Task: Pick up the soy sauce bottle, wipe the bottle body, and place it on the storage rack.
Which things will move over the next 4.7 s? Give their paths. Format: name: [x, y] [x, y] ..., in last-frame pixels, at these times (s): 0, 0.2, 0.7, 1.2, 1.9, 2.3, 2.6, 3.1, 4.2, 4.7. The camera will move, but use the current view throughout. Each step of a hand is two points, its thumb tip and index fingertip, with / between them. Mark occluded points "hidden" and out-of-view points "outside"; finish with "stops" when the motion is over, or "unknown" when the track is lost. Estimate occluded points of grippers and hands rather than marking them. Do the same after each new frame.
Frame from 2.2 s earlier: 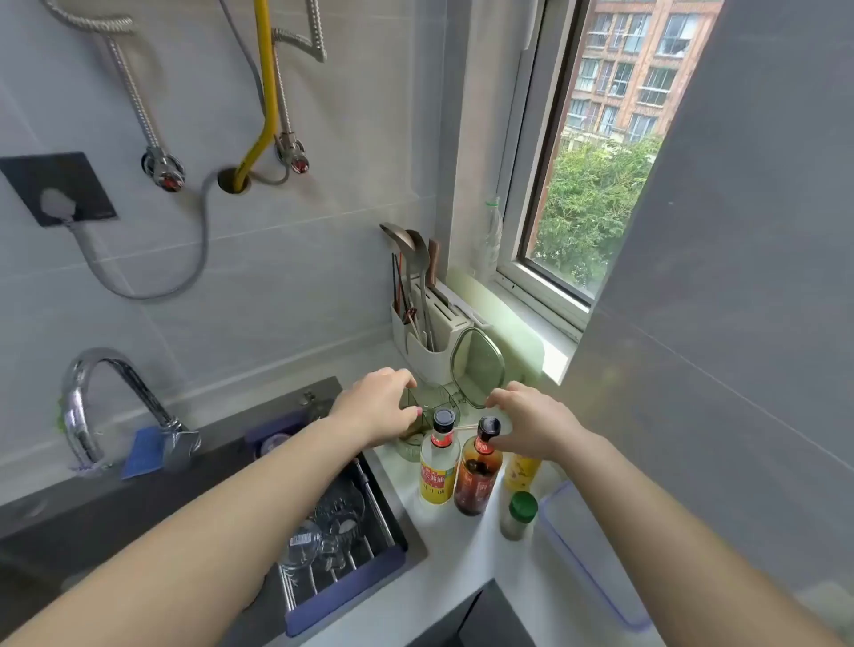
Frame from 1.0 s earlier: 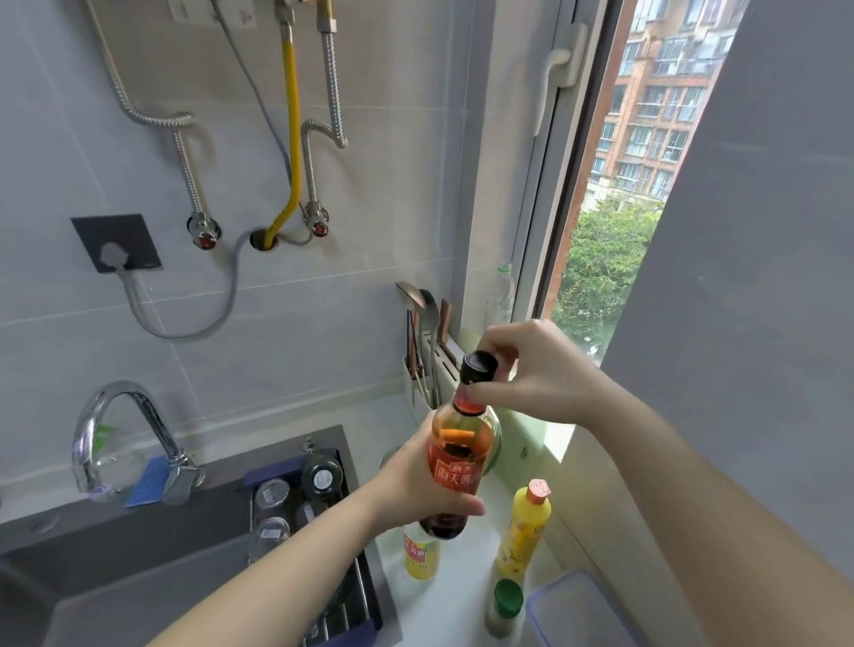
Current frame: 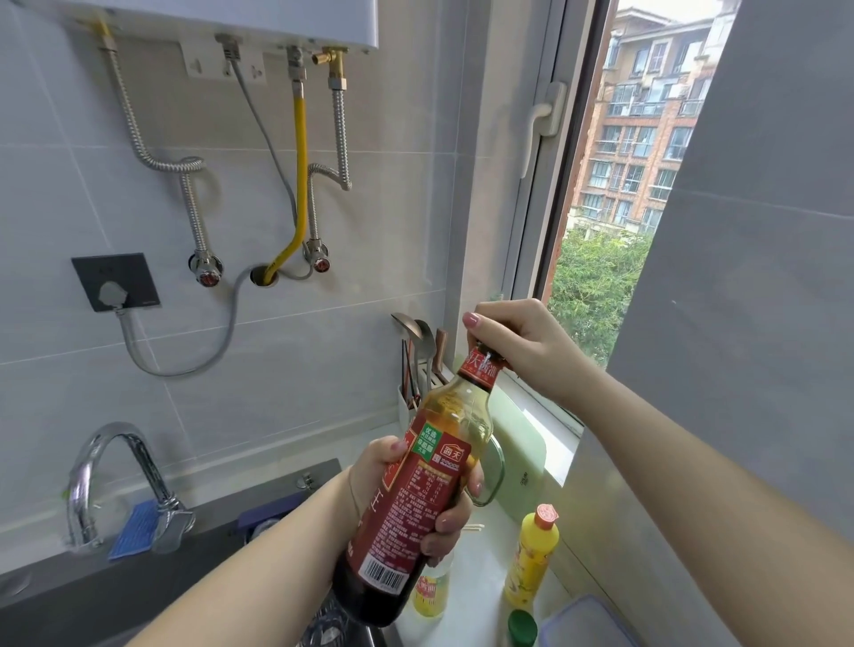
dark soy sauce bottle with red label: [419, 491] [420, 493] [452, 445] [437, 432] [425, 482] [447, 457] [445, 425] [432, 432] [446, 480] [452, 433]
left hand: [445, 453]/[504, 489] [446, 458]/[504, 493] [496, 463]/[461, 429] [444, 452]/[430, 401] [444, 488]/[491, 498] [483, 483]/[480, 445] [473, 442]/[442, 401] [451, 449]/[429, 404] [476, 501]/[484, 472] [470, 453]/[445, 402]
right hand: [461, 315]/[483, 354] [458, 316]/[485, 358] [494, 328]/[526, 363] [498, 360]/[524, 412] [488, 319]/[504, 354] [493, 320]/[524, 364] [517, 346]/[542, 374] [501, 327]/[520, 399] [518, 336]/[546, 373] [535, 359]/[555, 381]

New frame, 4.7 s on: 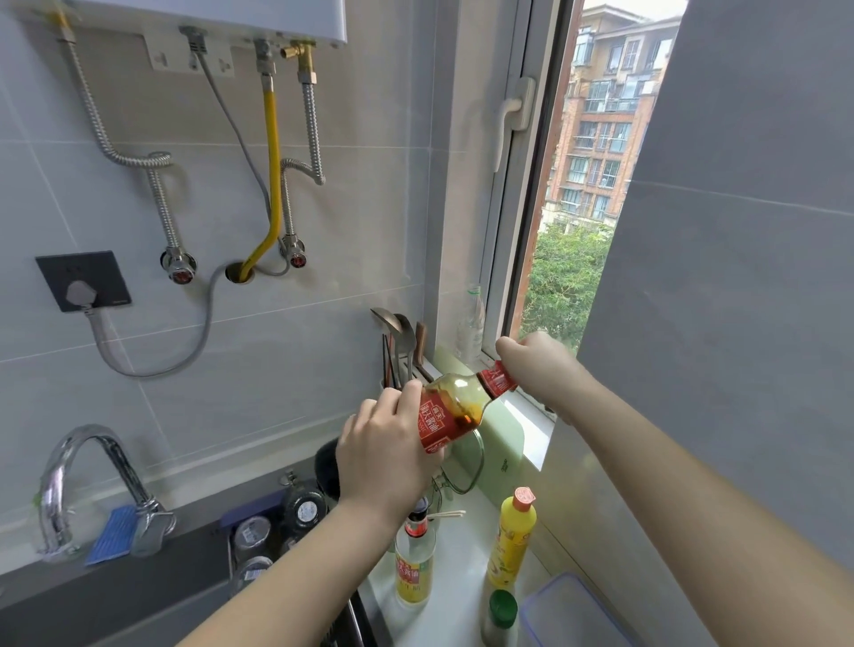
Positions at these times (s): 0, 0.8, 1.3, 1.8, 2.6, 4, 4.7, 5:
dark soy sauce bottle with red label: [427, 419] [416, 451] [354, 476] [64, 601] hidden outside outside outside
left hand: [445, 438]/[420, 389] [455, 467]/[440, 427] [393, 471]/[393, 447] [154, 551]/[172, 516] unknown
right hand: [506, 346]/[525, 365] [471, 326]/[466, 339] [343, 334]/[328, 357] [63, 409]/[53, 448] unknown

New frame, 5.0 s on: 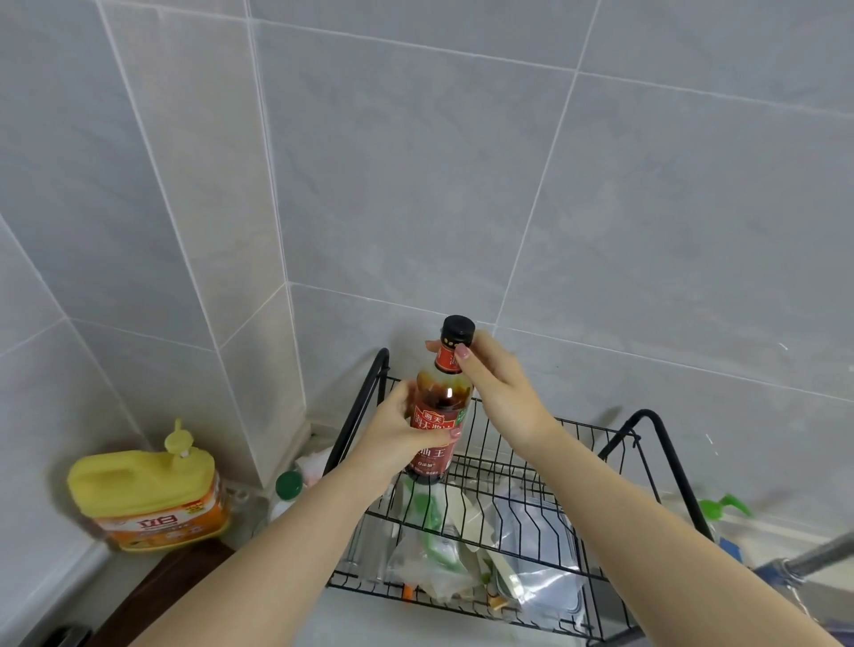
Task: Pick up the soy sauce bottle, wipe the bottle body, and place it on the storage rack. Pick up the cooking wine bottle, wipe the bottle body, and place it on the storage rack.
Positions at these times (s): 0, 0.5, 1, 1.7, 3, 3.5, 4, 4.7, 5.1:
dark soy sauce bottle with red label: [439, 410] [439, 422] [460, 447] [619, 558] hidden hidden hidden hidden hidden
left hand: [463, 437]/[444, 388] [470, 443]/[444, 386] [449, 405]/[440, 362] outside outside outside outside unknown
right hand: [457, 349]/[440, 338] [453, 355]/[446, 334] [576, 404]/[569, 400] outside outside outside unknown

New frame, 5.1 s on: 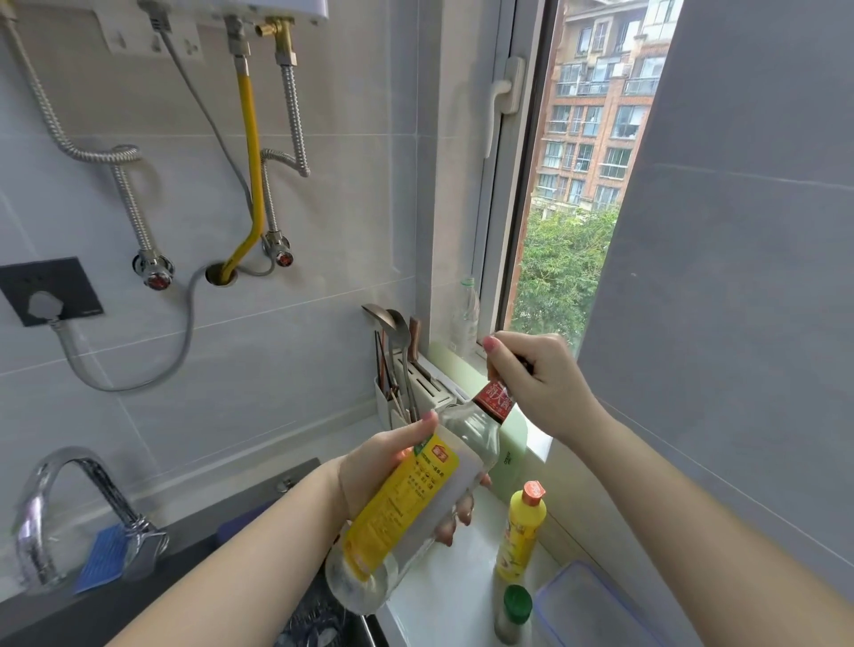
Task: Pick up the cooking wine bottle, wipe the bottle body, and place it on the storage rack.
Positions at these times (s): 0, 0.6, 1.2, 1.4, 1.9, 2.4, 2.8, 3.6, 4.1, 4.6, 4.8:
clear cooking wine bottle with yellow label: [414, 494] [427, 437] [434, 457] [430, 488] [418, 511] [432, 442] [433, 451] [394, 537] [443, 470] [415, 467] [418, 470]
left hand: [449, 414]/[492, 484] [483, 458]/[440, 398] [474, 449]/[460, 426] [461, 429]/[486, 459] [456, 429]/[495, 500] [481, 471]/[451, 402] [476, 478]/[452, 420] [428, 440]/[458, 505] [491, 491]/[452, 442] [451, 491]/[441, 436] [461, 496]/[432, 436]
right hand: [490, 333]/[501, 379] [504, 355]/[531, 401] [532, 342]/[512, 335] [530, 339]/[506, 330] [508, 356]/[514, 404] [528, 401]/[528, 433] [513, 364]/[514, 427] [475, 367]/[492, 411] [519, 402]/[537, 426] [513, 444]/[520, 464] [498, 412]/[512, 464]

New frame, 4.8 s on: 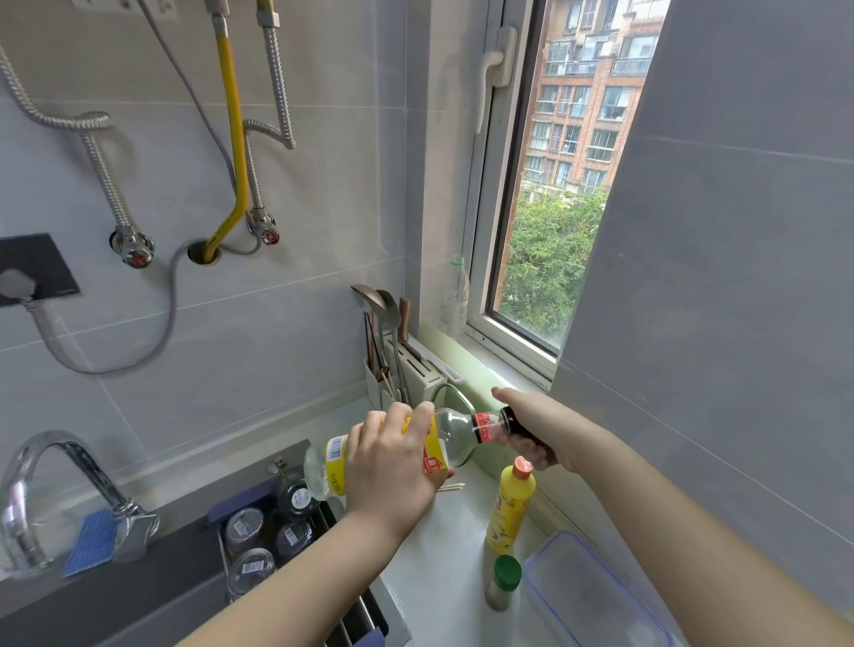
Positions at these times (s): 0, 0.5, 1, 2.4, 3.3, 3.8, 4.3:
clear cooking wine bottle with yellow label: [411, 447] [385, 463] [298, 502] outside outside outside outside
left hand: [455, 471]/[426, 412] [413, 428]/[392, 415] [302, 451]/[298, 446] unknown
right hand: [491, 388]/[505, 438] [402, 360]/[396, 345] [263, 393]/[258, 383] unknown

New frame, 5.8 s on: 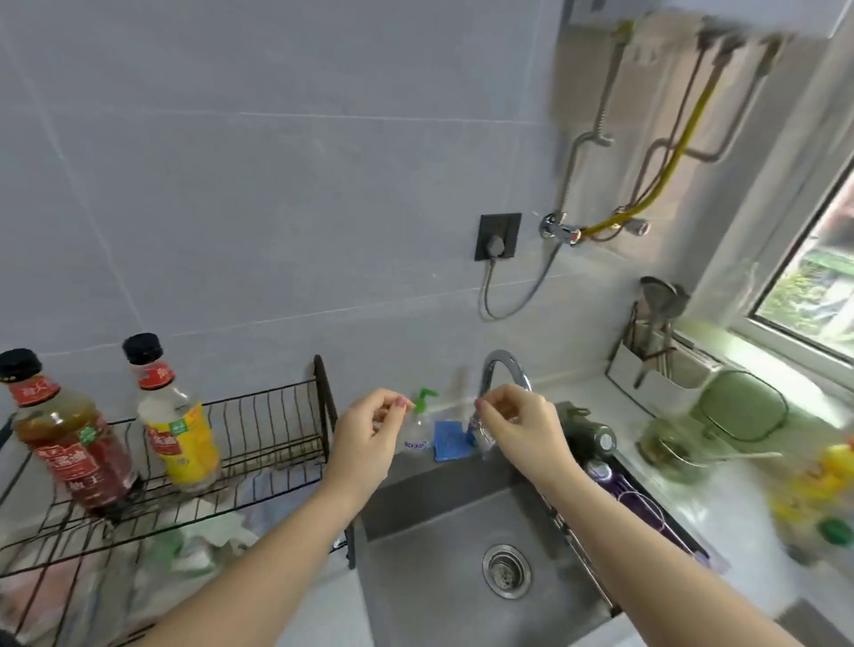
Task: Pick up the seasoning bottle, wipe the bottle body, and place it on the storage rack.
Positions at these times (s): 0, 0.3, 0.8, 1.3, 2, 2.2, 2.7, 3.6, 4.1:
small seasoning bottle with green cap: [818, 542] [818, 542] [818, 542] [818, 542] [818, 542] [821, 540] [809, 532] outside outside
left hand: [401, 404]/[416, 413] [571, 432]/[582, 446] [836, 470]/[849, 487] outside [810, 435]/[810, 436] [795, 434]/[795, 435] [780, 440]/[769, 432] outside outside
right hand: [480, 404]/[482, 414] [648, 435]/[646, 449] outside outside outside outside/[842, 517] [837, 533]/[831, 518] outside outside

